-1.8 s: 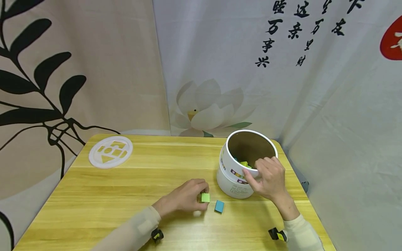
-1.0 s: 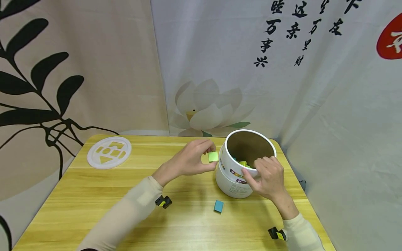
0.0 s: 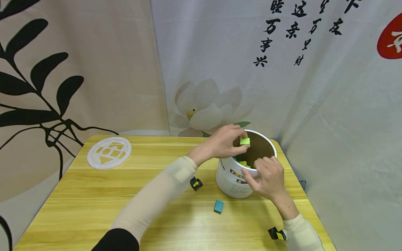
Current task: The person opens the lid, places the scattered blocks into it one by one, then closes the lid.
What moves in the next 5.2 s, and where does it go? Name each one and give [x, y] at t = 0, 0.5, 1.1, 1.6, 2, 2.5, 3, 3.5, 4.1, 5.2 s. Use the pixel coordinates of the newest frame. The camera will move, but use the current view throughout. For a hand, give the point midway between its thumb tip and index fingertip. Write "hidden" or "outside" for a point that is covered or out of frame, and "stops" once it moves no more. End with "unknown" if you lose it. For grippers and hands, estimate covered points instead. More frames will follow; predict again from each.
blue block: [219, 206] [219, 206] [219, 206] [219, 206] [219, 206] [219, 206] [219, 206] [219, 207] [216, 208] [216, 159]
left hand: [244, 144] [252, 143] [245, 142] [219, 152] [211, 172] [218, 201] [223, 206] [220, 211] [216, 210] [217, 160]

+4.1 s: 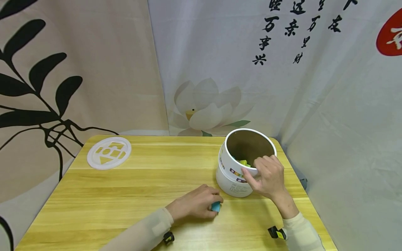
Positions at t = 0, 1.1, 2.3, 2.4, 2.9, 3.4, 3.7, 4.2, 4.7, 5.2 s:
blue block: [215, 206] [215, 158] [253, 143] [254, 143] hidden hidden hidden hidden hidden hidden
left hand: [216, 209] [217, 159] [255, 146] [256, 145] [261, 143] [252, 142] [241, 140] [213, 143] [166, 144] [131, 146]

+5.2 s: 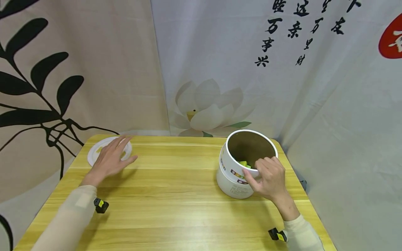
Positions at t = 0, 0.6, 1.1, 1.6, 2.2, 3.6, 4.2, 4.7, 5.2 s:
white shape-sorter lid: [109, 152] [109, 152] [109, 152] [107, 156] [126, 142] [216, 127] [249, 142] [253, 147] [254, 148]
left hand: [132, 146] [119, 158] [117, 164] [116, 165] [133, 155] [213, 145] [241, 159] [248, 165] [248, 164]
right hand: [251, 173] [251, 173] [250, 173] [251, 173] [250, 173] [259, 161] [271, 146] [267, 150] [266, 152]

